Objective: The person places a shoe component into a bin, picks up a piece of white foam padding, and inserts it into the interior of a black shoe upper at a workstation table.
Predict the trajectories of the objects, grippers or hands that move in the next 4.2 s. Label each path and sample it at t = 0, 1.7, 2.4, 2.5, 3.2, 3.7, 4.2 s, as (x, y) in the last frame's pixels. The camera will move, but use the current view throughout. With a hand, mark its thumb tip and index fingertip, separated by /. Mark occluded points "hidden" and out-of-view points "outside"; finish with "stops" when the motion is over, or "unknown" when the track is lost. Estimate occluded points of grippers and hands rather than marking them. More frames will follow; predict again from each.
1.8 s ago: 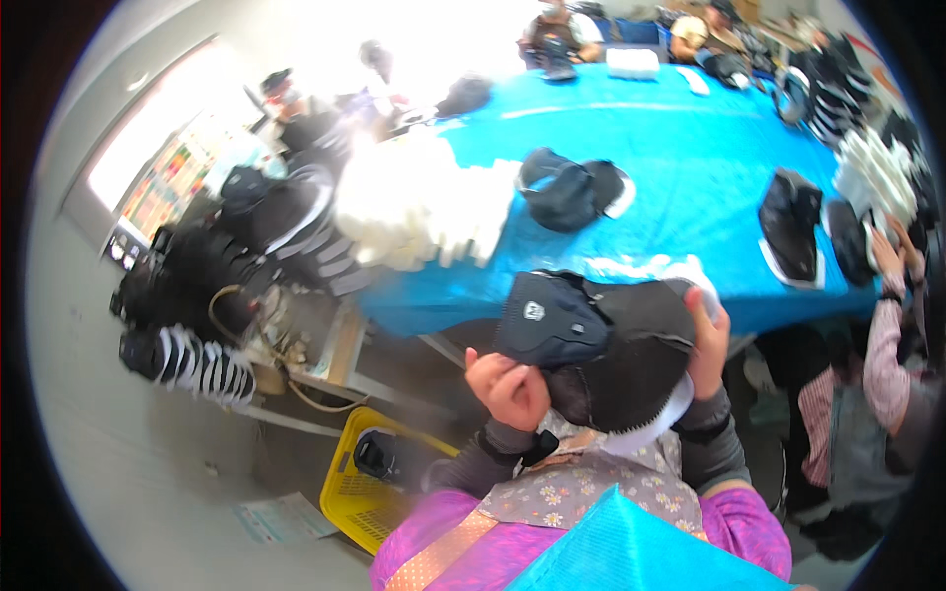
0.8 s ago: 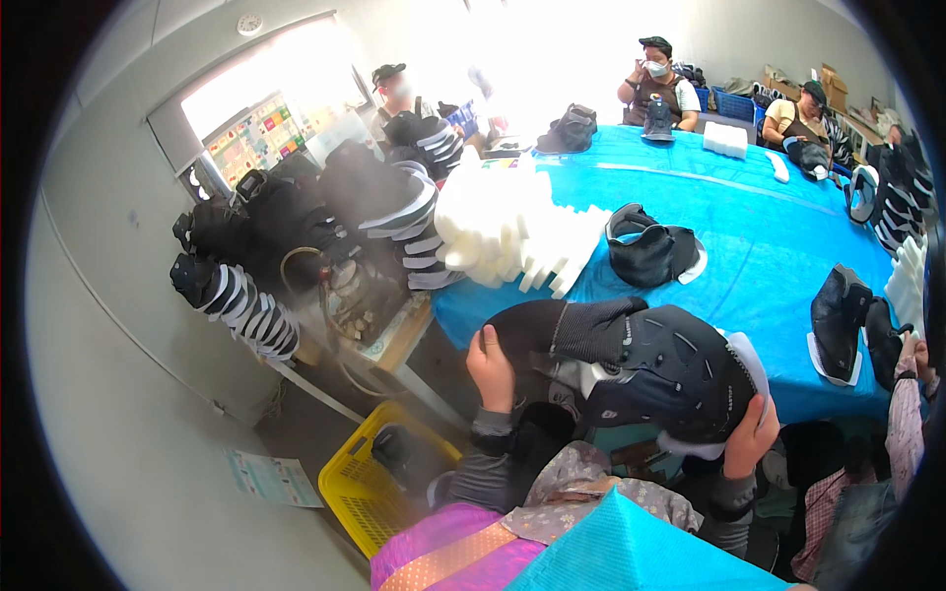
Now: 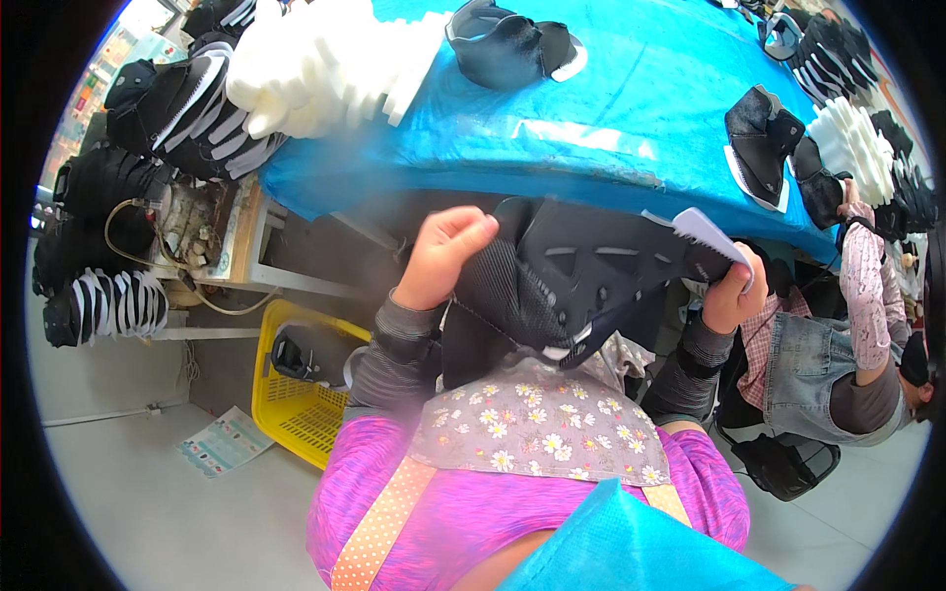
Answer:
black shoe upper: (584, 284) (652, 237) (657, 229) (664, 267) (649, 268) (698, 300) (605, 335)
white U-shaped foam padding: hidden (613, 194) (616, 169) (658, 181) (628, 184) (608, 219) (527, 308)
left hand: (490, 224)/(489, 243) (520, 194)/(534, 223) (537, 220)/(526, 240) (515, 214)/(521, 240) (503, 207)/(507, 241) (561, 257)/(603, 273) (536, 342)/(577, 343)
right hand: (738, 267)/(729, 254) (808, 247)/(793, 212) (830, 284)/(827, 263) (829, 271)/(821, 241) (805, 247)/(785, 210) (735, 243)/(709, 222) (652, 227)/(637, 231)

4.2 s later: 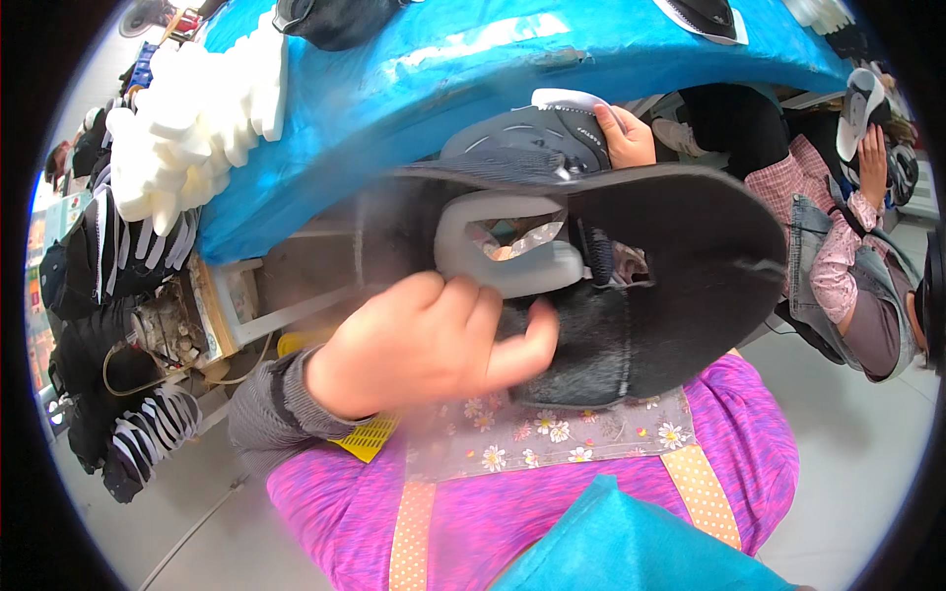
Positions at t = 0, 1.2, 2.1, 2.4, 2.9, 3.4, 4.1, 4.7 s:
black shoe upper: (591, 244) (550, 181) (536, 197) (531, 180) stops
white U-shaped foam padding: (495, 248) (492, 189) (508, 165) hidden hidden hidden hidden hidden
left hand: (478, 320)/(525, 306) (501, 249)/(526, 220) (517, 197)/(511, 183) (528, 177)/(513, 183) (517, 188)/(515, 174) stops
right hand: (596, 107)/(582, 118) (564, 222)/(552, 204) (550, 200)/(549, 190) (540, 183)/(550, 190) (536, 185)/(530, 180) (534, 191)/(535, 195) (534, 187)/(538, 190) (533, 186)/(533, 184)

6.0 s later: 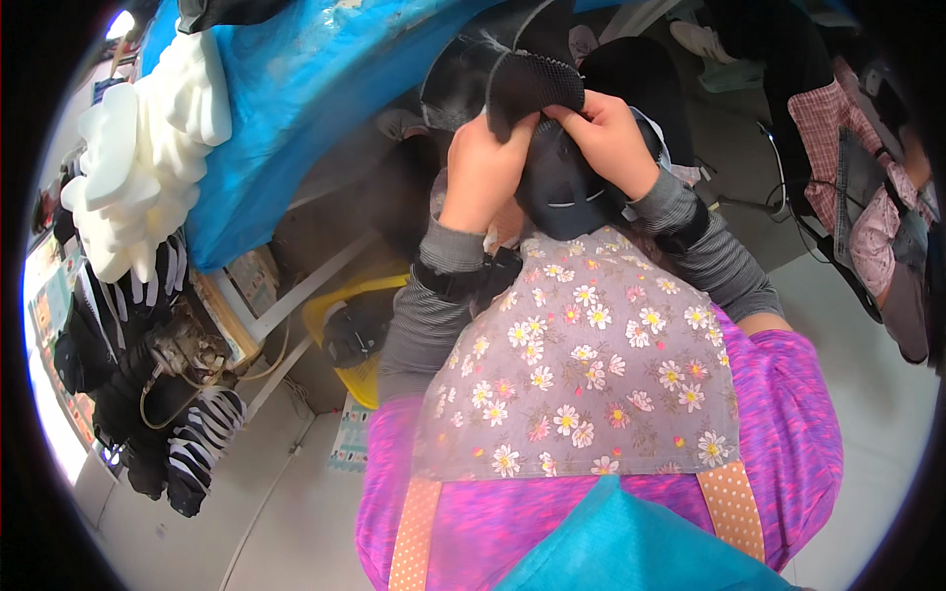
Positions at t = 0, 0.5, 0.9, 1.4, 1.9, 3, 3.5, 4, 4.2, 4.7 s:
black shoe upper: (540, 115) (543, 125) (542, 119) (533, 125) (530, 125) (534, 119) (528, 125) (524, 134) (521, 139) (511, 142)
white U-shaped foam padding: hidden hidden (484, 115) hidden hidden hidden hidden (465, 127) (467, 149) (473, 164)
left hand: (529, 120)/(524, 112) (534, 129)/(530, 126) (535, 122)/(528, 129) (524, 133)/(518, 130) (515, 144)/(510, 126) (529, 134)/(524, 122) (521, 137)/(495, 105) (476, 186)/(476, 139) (487, 198)/(488, 181) (477, 223)/(469, 216)
right hand: (548, 109)/(543, 105) (550, 122)/(547, 117) (550, 118)/(547, 115) (548, 121)/(544, 111) (542, 138)/(528, 134) (549, 116)/(548, 117) (599, 95)/(612, 71) (584, 171)/(554, 153) (595, 169)/(560, 146) (597, 169)/(566, 142)

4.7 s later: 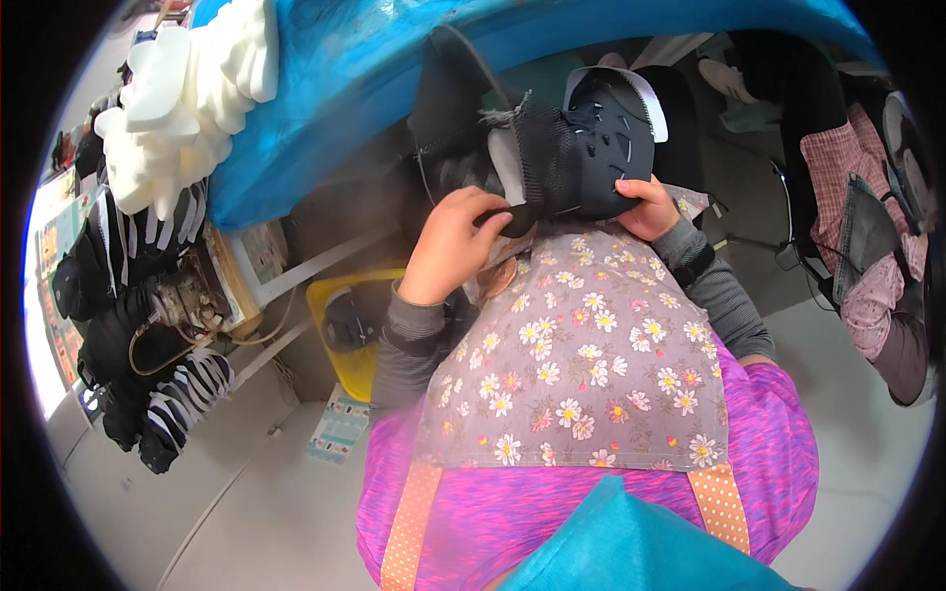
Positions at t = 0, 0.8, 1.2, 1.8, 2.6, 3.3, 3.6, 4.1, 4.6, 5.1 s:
black shoe upper: (544, 148) (538, 138) (549, 128) stops
left hand: (501, 217)/(495, 209) (525, 211)/(509, 183) (529, 106)/(496, 115) (547, 89)/(535, 86) (533, 101)/(530, 94) (537, 97)/(524, 97) (549, 96)/(537, 98) (548, 88)/(529, 97) (543, 84)/(527, 97) (546, 82)/(534, 91)
right hand: (620, 184)/(594, 157) (646, 167)/(602, 167) (617, 188)/(589, 145) (603, 181)/(580, 152) (613, 163)/(582, 143) (609, 171)/(585, 147) (614, 170)/(588, 148) (615, 170)/(590, 145) (613, 160)/(584, 145) (608, 164)/(584, 146)

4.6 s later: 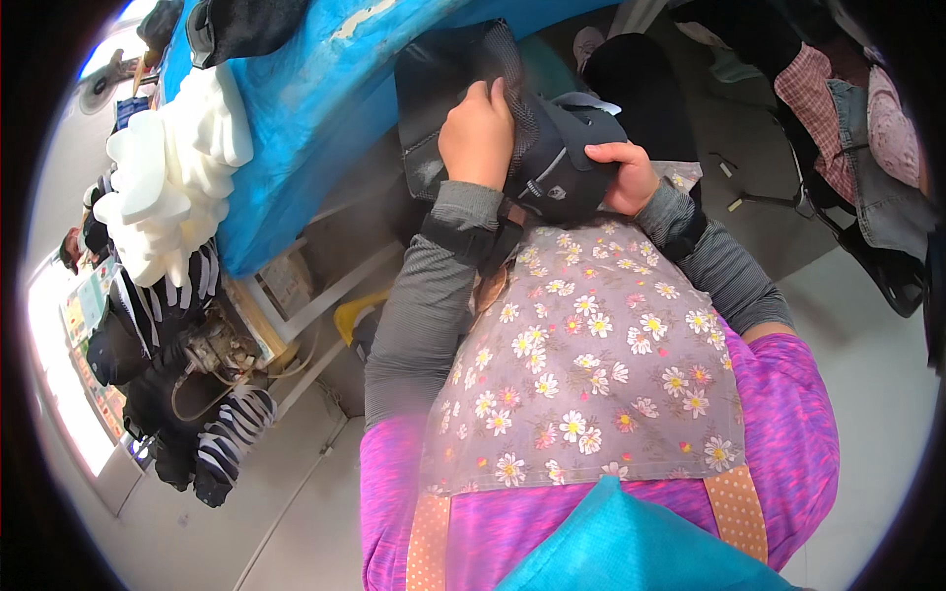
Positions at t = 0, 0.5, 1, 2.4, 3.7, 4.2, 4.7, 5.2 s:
black shoe upper: (520, 130) (522, 127) (524, 132) (500, 133) (503, 136) (516, 129) stops
left hand: (501, 84)/(490, 100) (505, 80)/(498, 90) (503, 87)/(492, 103) (446, 97)/(448, 123) (475, 135)/(438, 132) (486, 84)/(474, 62) (486, 71)/(469, 50) (491, 82)/(481, 59)
right hand: (589, 146)/(559, 135) (586, 150)/(560, 136) (589, 151)/(562, 135) (574, 167)/(555, 138) (574, 173)/(546, 144) (567, 157)/(549, 138) (595, 150)/(562, 136) (576, 145)/(554, 136)

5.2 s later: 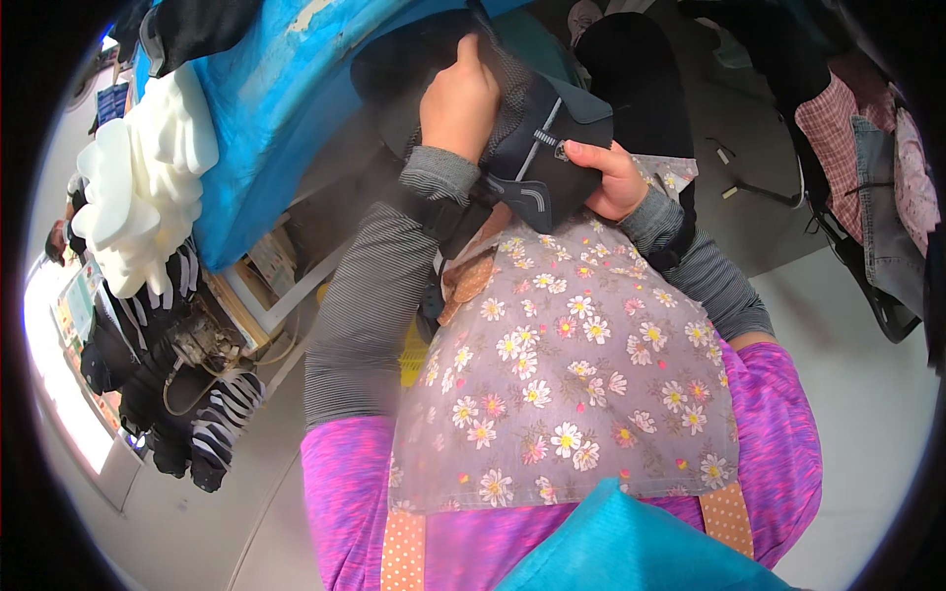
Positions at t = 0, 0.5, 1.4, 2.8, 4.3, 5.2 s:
black shoe upper: (506, 126) (512, 130) (506, 128) (515, 132) (488, 141) (488, 149)
left hand: (481, 68)/(471, 41) (472, 68)/(457, 51) (470, 64)/(458, 51) (475, 66)/(471, 49) (417, 113)/(431, 106) (451, 182)/(442, 171)
right hand: (570, 146)/(547, 132) (571, 155)/(545, 135) (573, 143)/(550, 142) (574, 154)/(547, 142) (559, 187)/(545, 167) (563, 188)/(545, 154)

